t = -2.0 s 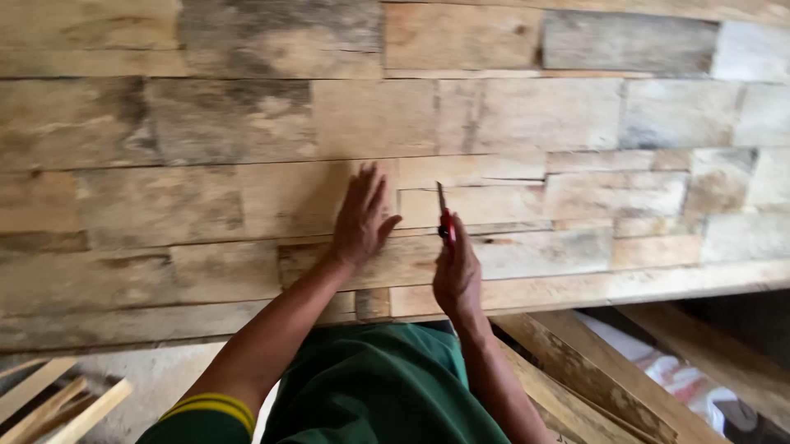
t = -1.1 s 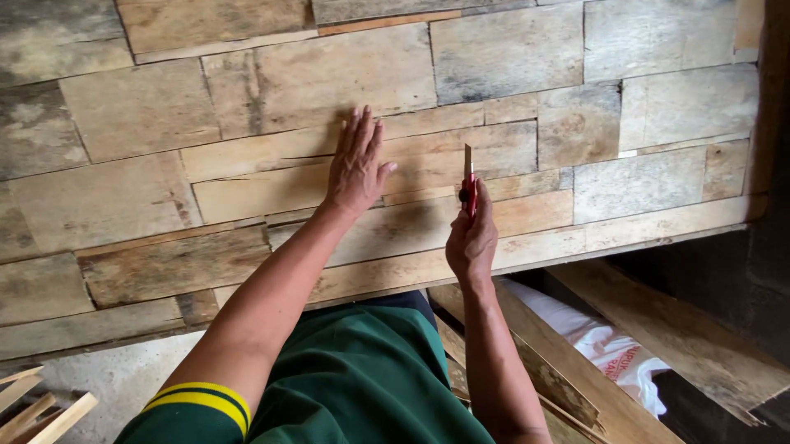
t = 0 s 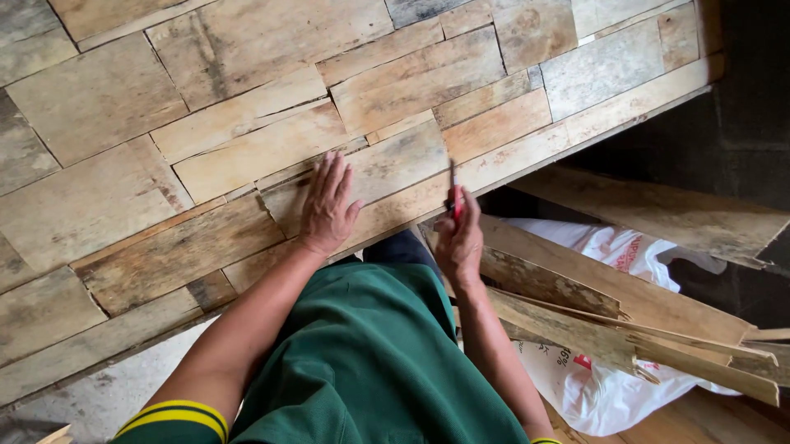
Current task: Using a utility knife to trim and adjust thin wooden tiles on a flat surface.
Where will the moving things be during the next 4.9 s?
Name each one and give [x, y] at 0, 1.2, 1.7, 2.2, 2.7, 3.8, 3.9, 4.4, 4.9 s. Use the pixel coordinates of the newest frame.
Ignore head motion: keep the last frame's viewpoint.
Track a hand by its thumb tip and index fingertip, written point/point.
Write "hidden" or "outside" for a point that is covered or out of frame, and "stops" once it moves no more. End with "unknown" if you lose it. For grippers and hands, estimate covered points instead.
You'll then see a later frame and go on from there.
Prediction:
red utility knife: [456, 201] [480, 122] [467, 81] [462, 83] [465, 87] [508, 70] [508, 69] [505, 72] [497, 36]
left hand: [363, 202]/[351, 163] [438, 164]/[433, 131] [429, 167]/[435, 134] [432, 173]/[436, 136] [432, 175]/[437, 139] [431, 174]/[437, 138] [432, 175]/[438, 137] [430, 174]/[436, 138] [410, 130]/[381, 97]
right hand: [452, 221]/[465, 190] [478, 157]/[469, 133] [466, 121]/[463, 102] [464, 119]/[461, 100] [466, 121]/[463, 102] [506, 107]/[500, 84] [506, 105]/[500, 85] [503, 104]/[497, 85] [489, 90]/[487, 54]

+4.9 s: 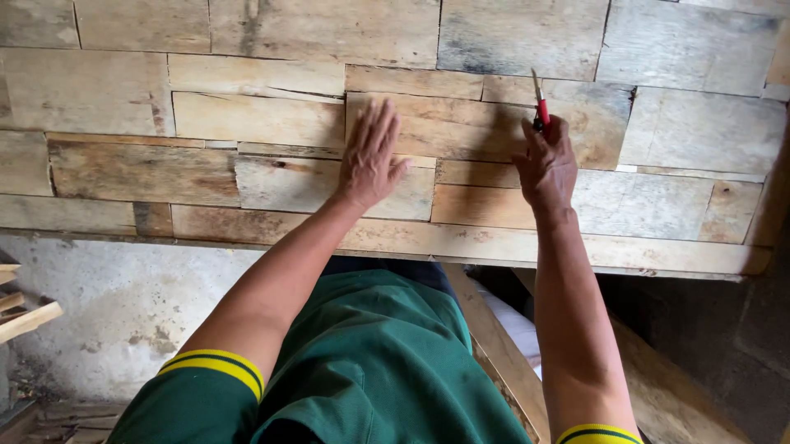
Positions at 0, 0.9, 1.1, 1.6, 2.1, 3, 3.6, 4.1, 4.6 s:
red utility knife: [542, 110] [542, 103] [545, 103] [546, 102] [547, 103] [511, 146] [440, 201] [342, 203] [322, 194]
left hand: [410, 157]/[394, 110] [408, 147]/[386, 96] [410, 150]/[386, 95] [412, 149]/[386, 95] [412, 151]/[387, 96] [415, 146]/[399, 92] [353, 178]/[338, 128] [245, 206]/[221, 160] [226, 208]/[208, 157]
right hand: [510, 159]/[524, 122] [514, 156]/[526, 112] [514, 159]/[528, 111] [512, 158]/[529, 111] [510, 160]/[530, 110] [470, 177]/[489, 143] [407, 225]/[421, 199] [320, 233]/[323, 207] [304, 220]/[304, 196]

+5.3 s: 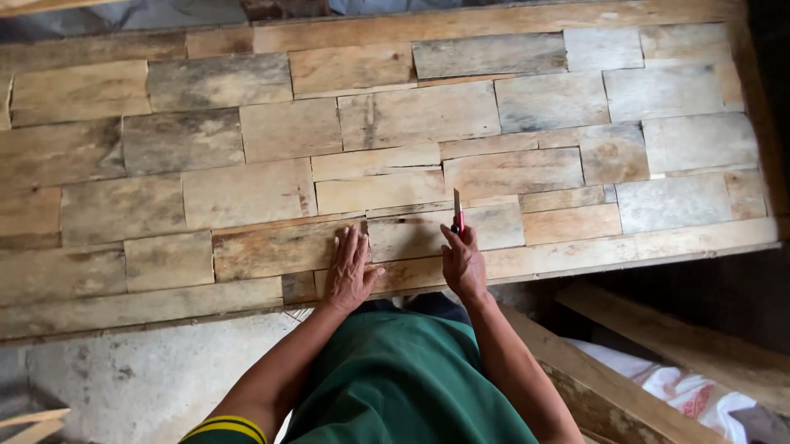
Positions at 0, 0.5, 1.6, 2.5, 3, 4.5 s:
red utility knife: [458, 218] [453, 191] [415, 232] [332, 229] [326, 230] [290, 244]
left hand: [383, 268]/[363, 233] [392, 268]/[366, 237] [357, 308]/[327, 269] [318, 282]/[306, 249] [312, 295]/[302, 256] [285, 296]/[249, 247]
right hand: [444, 247]/[442, 225] [449, 221]/[439, 202] [406, 263]/[400, 240] [330, 259]/[321, 239] [326, 262]/[317, 242] [282, 276]/[276, 251]

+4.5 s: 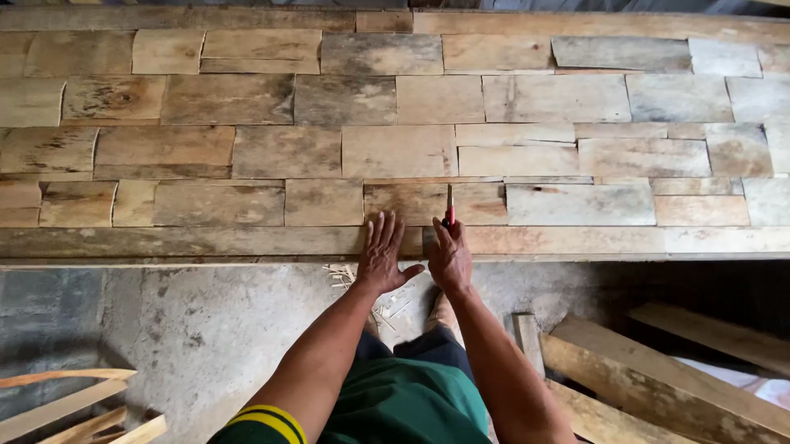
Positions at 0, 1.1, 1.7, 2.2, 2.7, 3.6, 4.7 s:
red utility knife: [449, 213] [451, 225] [452, 223] [459, 199] [459, 165] [454, 155] [448, 148]
left hand: [424, 268]/[399, 217] [419, 282]/[407, 227] [413, 279]/[408, 226] [431, 266]/[413, 213] [450, 218]/[433, 178] [445, 197]/[437, 174] [444, 210]/[436, 186]
right hand: [434, 245]/[435, 219] [432, 249]/[436, 226] [435, 245]/[436, 226] [455, 224]/[463, 191] [463, 188]/[463, 161] [460, 178]/[457, 152] [451, 174]/[452, 146]

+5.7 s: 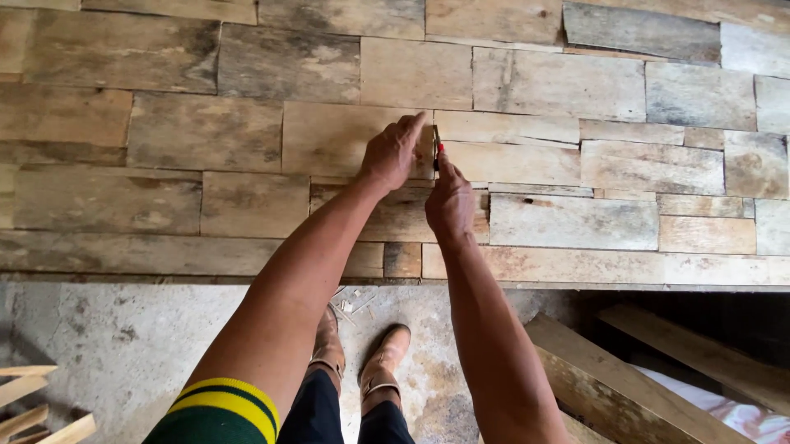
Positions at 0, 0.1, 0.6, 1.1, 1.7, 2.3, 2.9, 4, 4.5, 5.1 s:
red utility knife: [438, 149] [438, 146] [437, 150] [435, 149] [438, 153] [438, 155] [433, 172] [577, 235] stops
left hand: [409, 153]/[421, 109] [411, 146]/[424, 84] [410, 142]/[440, 96] [418, 145]/[436, 132] [417, 139]/[431, 131] [417, 141]/[431, 132] [411, 139]/[439, 128] [543, 150]/[565, 126] [549, 150]/[561, 127] [481, 221]/[474, 179]
right hand: [446, 177]/[443, 150] [445, 177]/[439, 150] [444, 179]/[438, 153] [441, 178]/[435, 152] [445, 183]/[437, 154] [443, 185]/[439, 159] [441, 212]/[436, 173] [557, 249]/[565, 226] [557, 250]/[567, 224] [556, 242]/[561, 224]

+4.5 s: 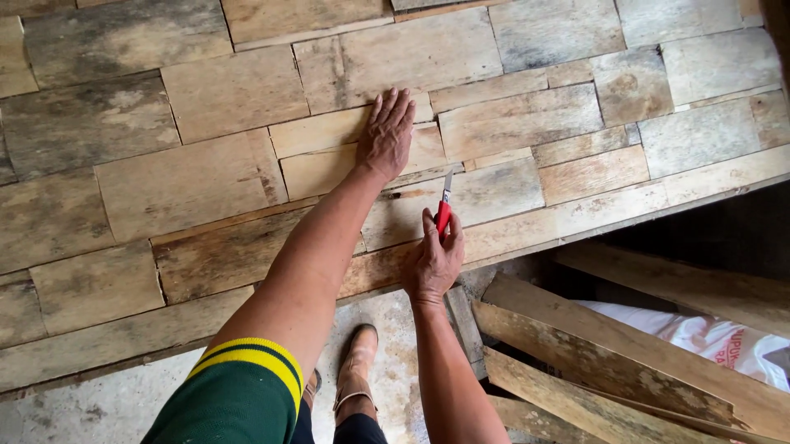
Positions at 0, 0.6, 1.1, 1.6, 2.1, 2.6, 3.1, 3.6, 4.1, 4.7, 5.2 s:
red utility knife: [443, 212] [440, 211] [438, 211] [371, 244] [300, 281] [298, 280] [294, 281] [309, 267] [311, 254] [311, 250] [240, 304]
left hand: [407, 128]/[411, 100] [339, 235]/[310, 196] [255, 307]/[200, 283] [254, 314]/[203, 286] [197, 359]/[120, 334] [187, 362]/[115, 333] [155, 392]/[82, 366] [166, 405]/[77, 372] [169, 413]/[74, 383] [172, 409]/[82, 373] [168, 408]/[79, 373]
right hand: [430, 237]/[427, 209] [425, 229]/[422, 211] [424, 232]/[417, 214] [364, 269]/[352, 252] [293, 317]/[285, 290] [289, 318]/[283, 289] [287, 318]/[276, 288] [295, 305]/[293, 270] [301, 291]/[295, 257] [298, 288]/[298, 253] [242, 329]/[226, 314]

